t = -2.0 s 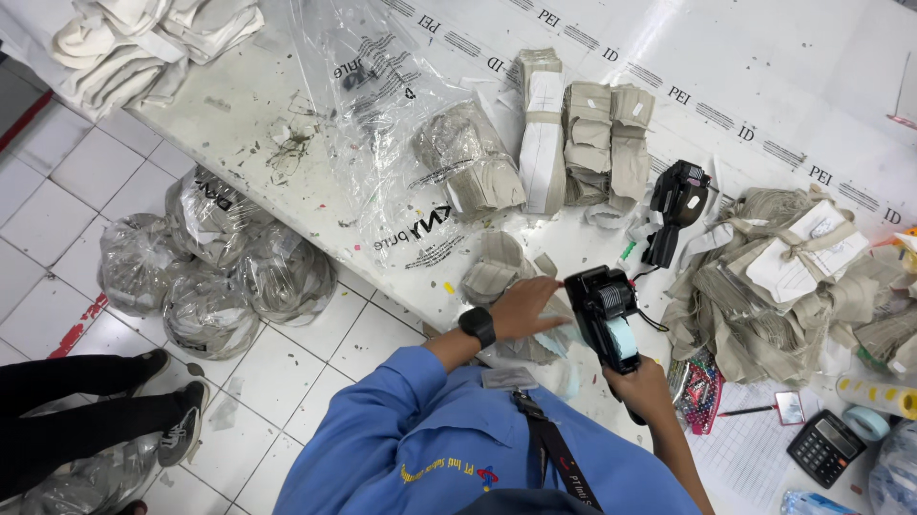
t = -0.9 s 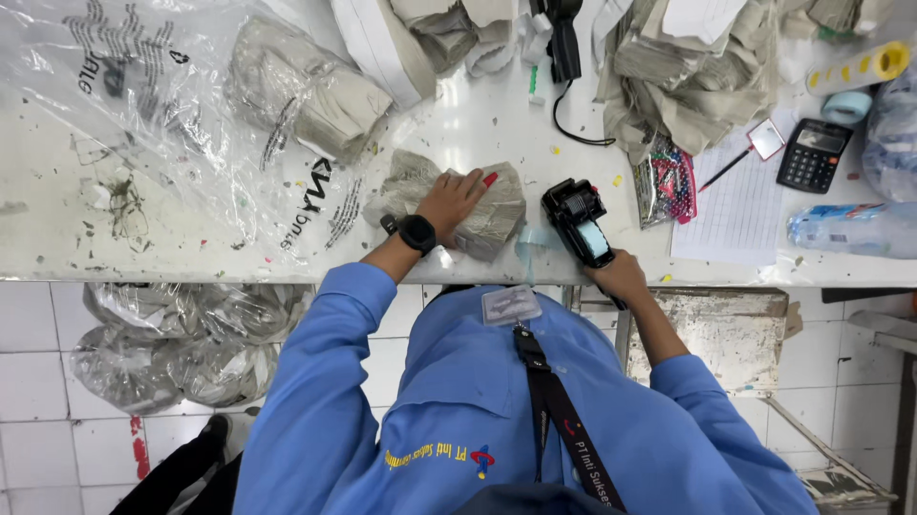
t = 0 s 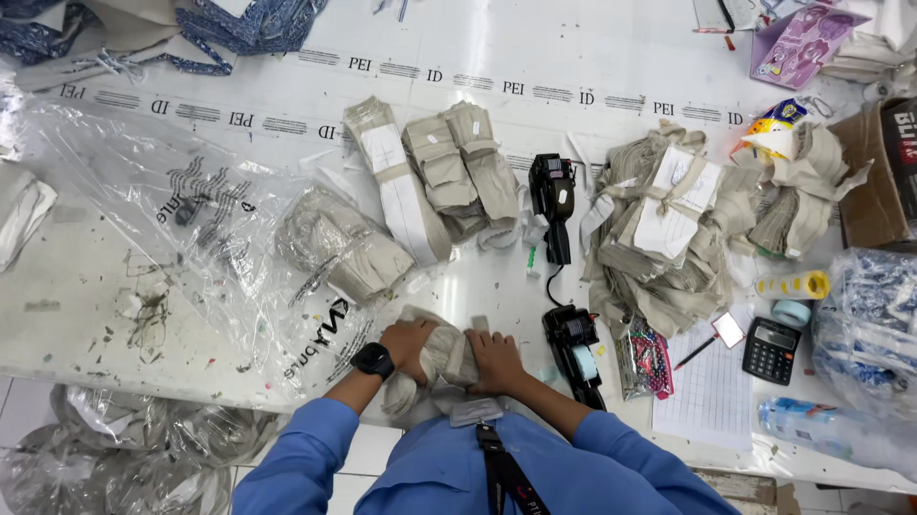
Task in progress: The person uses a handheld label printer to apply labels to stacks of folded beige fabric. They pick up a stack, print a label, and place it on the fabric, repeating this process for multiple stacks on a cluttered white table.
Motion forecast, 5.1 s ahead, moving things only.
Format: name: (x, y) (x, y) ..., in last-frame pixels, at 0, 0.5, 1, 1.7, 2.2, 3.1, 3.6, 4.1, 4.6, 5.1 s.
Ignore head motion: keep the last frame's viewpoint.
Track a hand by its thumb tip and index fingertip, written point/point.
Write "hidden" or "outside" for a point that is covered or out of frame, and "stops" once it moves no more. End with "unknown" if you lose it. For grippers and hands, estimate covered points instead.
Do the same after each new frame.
black label gun with blue roll: (573, 349) (573, 349) (572, 348) (573, 366) (535, 397) (540, 431) (567, 421) (561, 425) (570, 415) (566, 413)
tied bundle of narrow beige fabric: (441, 358) (459, 308) (458, 325) (464, 334) (455, 334) (460, 325) (467, 322) (467, 322) (464, 327) (459, 321)
left hand: (439, 378)/(435, 327) (487, 370)/(489, 333) (483, 373)/(486, 366) (492, 373)/(485, 371) (489, 366)/(482, 357) (491, 377)/(488, 354) (501, 381)/(500, 360) (503, 408)/(499, 394) (503, 395)/(501, 403) (492, 379)/(496, 367)
right hand: (470, 399)/(467, 339) (498, 361)/(502, 346) (568, 397)/(587, 396) (569, 420)/(580, 424) (537, 455)/(552, 454) (545, 479)/(555, 465) (561, 474)/(576, 481) (562, 481)/(577, 480) (563, 465)/(577, 471) (553, 463)/(570, 470)

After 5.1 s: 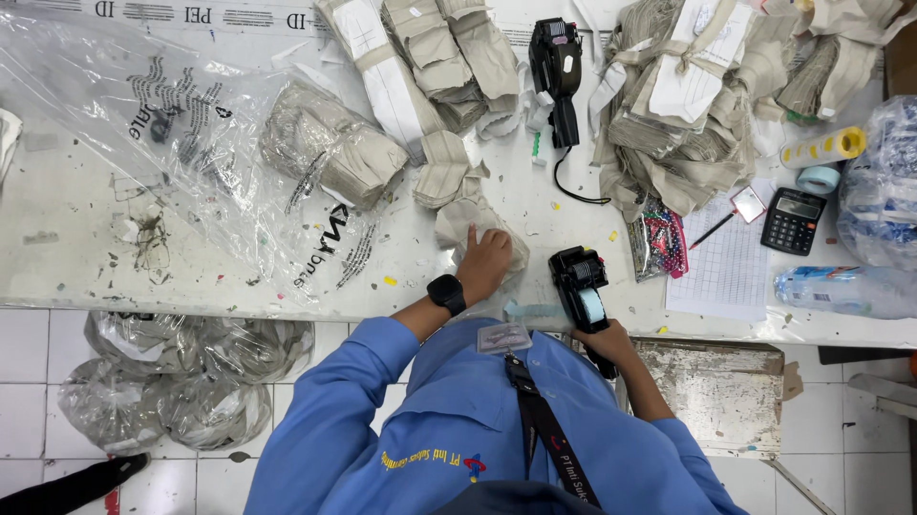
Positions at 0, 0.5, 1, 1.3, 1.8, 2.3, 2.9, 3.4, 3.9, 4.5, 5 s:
black label gun with blue roll: (582, 293) (563, 296) (552, 292) (580, 299) (573, 306) (565, 308) (608, 276) (610, 247) stops
tied bundle of narrow beige fabric: (467, 207) (469, 198) (467, 197) (467, 202) (470, 205) (466, 203) (468, 206) (462, 189) (526, 158) (450, 64) (450, 64)
thick stack of beige fabric panels: (334, 145) (334, 145) (334, 145) (334, 145) (334, 145) (334, 145) (334, 145) (334, 145) (334, 145) (329, 142) (481, 238)
beige fabric tie strip: hidden hidden hidden hidden hidden hidden hidden hidden hidden (326, 187) (490, 256)
left hand: (505, 264)/(509, 251) (512, 235)/(509, 230) (514, 236)/(511, 231) (517, 256)/(507, 245) (514, 265)/(505, 271) (514, 262)/(511, 262) (514, 300)/(521, 288) (491, 225)/(448, 203) (434, 181)/(419, 156) (349, 162)/(345, 182) (488, 260)/(439, 218)
right hand: (570, 338)/(587, 345) (575, 341)/(588, 346) (558, 339)/(570, 331) (582, 349)/(598, 350) (578, 352)/(594, 353) (575, 352)/(585, 344) (602, 318)/(617, 329) (482, 219)/(505, 198) (579, 141)/(594, 115) (482, 137)/(503, 105) (506, 258)/(510, 245)

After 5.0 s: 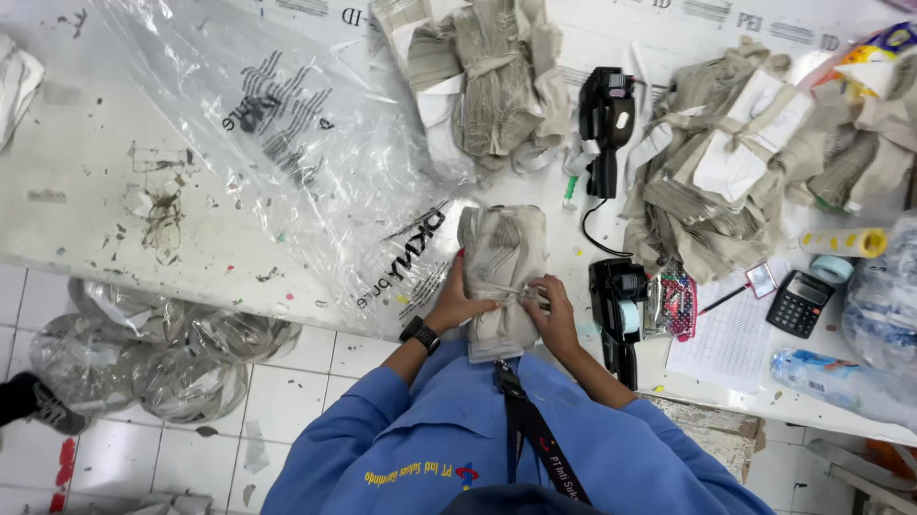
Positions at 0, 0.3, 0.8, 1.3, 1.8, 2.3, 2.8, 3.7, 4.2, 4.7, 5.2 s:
thick stack of beige fabric panels: (503, 279) (543, 274) (557, 266) (552, 267) (546, 260) (404, 248) (554, 234) (545, 256) (536, 263) stops
beige fabric tie strip: (504, 292) (532, 284) (545, 273) (469, 242) (331, 241) stops
left hand: (512, 311)/(465, 253) (533, 300)/(499, 254) (536, 289)/(517, 242) (481, 246)/(453, 217) (564, 265)/(522, 233) (402, 240)/(376, 231) (513, 267)/(523, 229) (558, 258)/(547, 235) (646, 329)/(640, 282) (637, 312)/(638, 277) (644, 311)/(640, 276)
right hand: (524, 304)/(530, 290) (554, 313)/(561, 328) (586, 300)/(597, 288) (594, 294)/(607, 267) (547, 280)/(575, 267) (428, 260)/(465, 233) (557, 278)/(568, 242) (560, 277)/(561, 246) (649, 290)/(649, 280) (651, 287)/(649, 282) (651, 289)/(651, 269)

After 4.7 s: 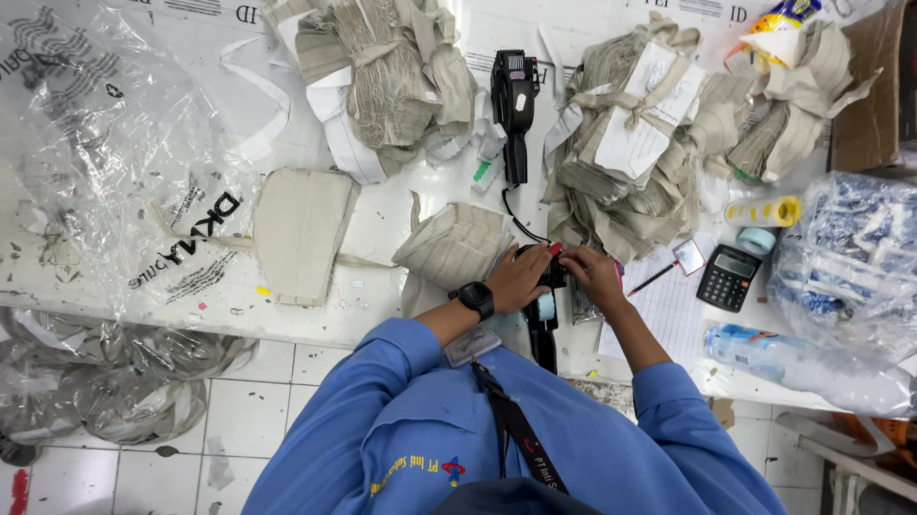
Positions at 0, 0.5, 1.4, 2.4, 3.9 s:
black label gun with blue roll: (543, 296) (545, 300) (549, 302) (522, 310) (509, 327)
left hand: (553, 295)/(553, 260) (558, 294)/(554, 258) (564, 294)/(559, 261) (448, 292)/(458, 268) (450, 274)/(446, 278)
right hand: (563, 269)/(562, 264) (558, 270)/(558, 250) (572, 259)/(573, 260) (508, 361)/(525, 360) (516, 375)/(529, 361)

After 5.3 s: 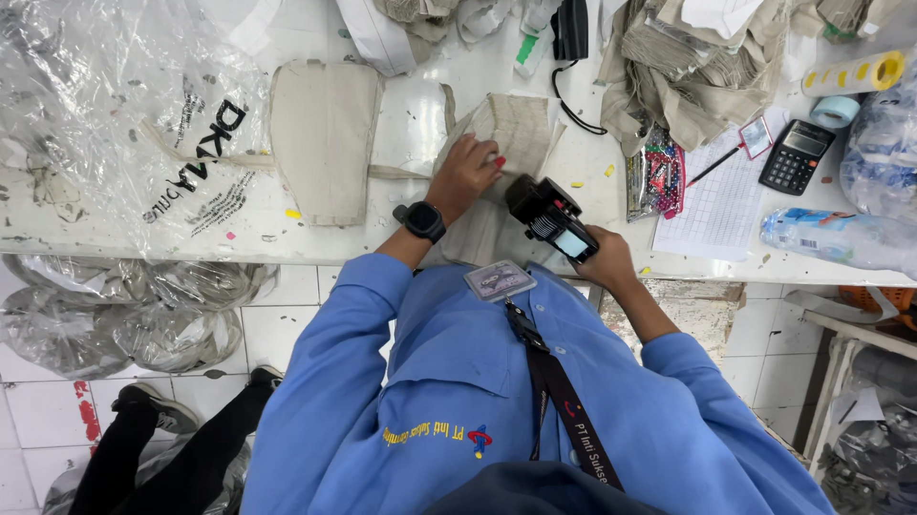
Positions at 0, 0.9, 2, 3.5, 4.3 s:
black label gun with blue roll: (553, 219) (560, 217) (562, 222) (581, 238) (573, 223)
left hand: (504, 176)/(495, 173) (512, 173)/(499, 174) (517, 180)/(513, 174) (512, 169)/(507, 165) (517, 192)/(519, 186)
right hand: (575, 267)/(581, 249) (580, 268)/(589, 242) (572, 264)/(584, 246) (597, 298)/(619, 292) (581, 267)/(585, 257)

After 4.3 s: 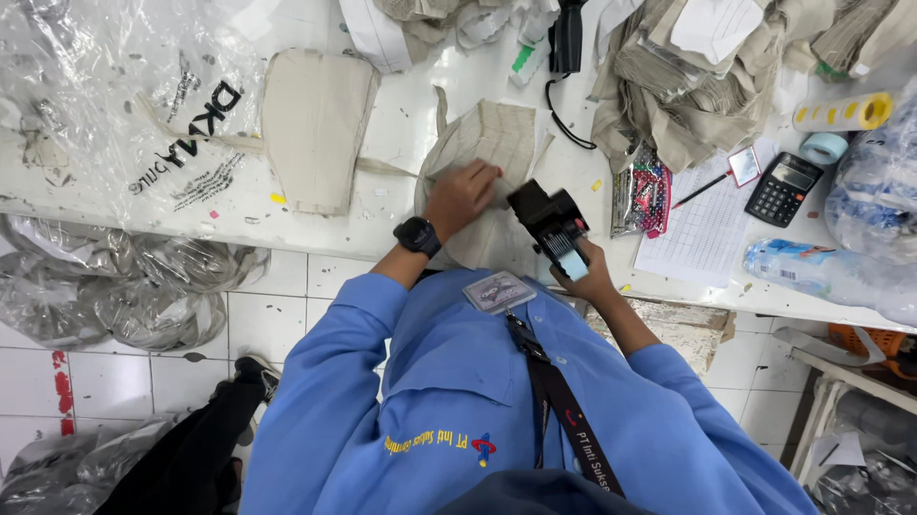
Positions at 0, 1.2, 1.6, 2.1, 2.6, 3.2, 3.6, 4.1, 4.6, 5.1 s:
black label gun with blue roll: (552, 229) (601, 118) (592, 46) stops
black label gun with white sticker: (566, 33) (566, 33) outside outside (612, 105) (565, 259) (565, 253) (566, 245) (528, 225) (534, 234)
thick stack of beige fabric panels: (480, 167) (481, 154) (475, 132) (481, 139) (475, 148) (470, 154) (475, 148) (476, 151) (469, 155) (467, 152)
left hand: (495, 191)/(498, 185) (497, 203)/(526, 160) (491, 182)/(521, 147) (487, 176)/(521, 158) (481, 168)/(481, 162) (474, 163)/(483, 153) (481, 154)/(488, 145) (495, 234)/(485, 219) (478, 170)/(475, 167) (480, 181)/(474, 176)
right hand: (556, 273)/(561, 263) (584, 160)/(604, 166) outside outside (576, 188)/(598, 167) (569, 309)/(577, 295) (566, 313)/(579, 308) (554, 302)/(573, 310) (529, 264)/(537, 251) (535, 260)/(545, 255)

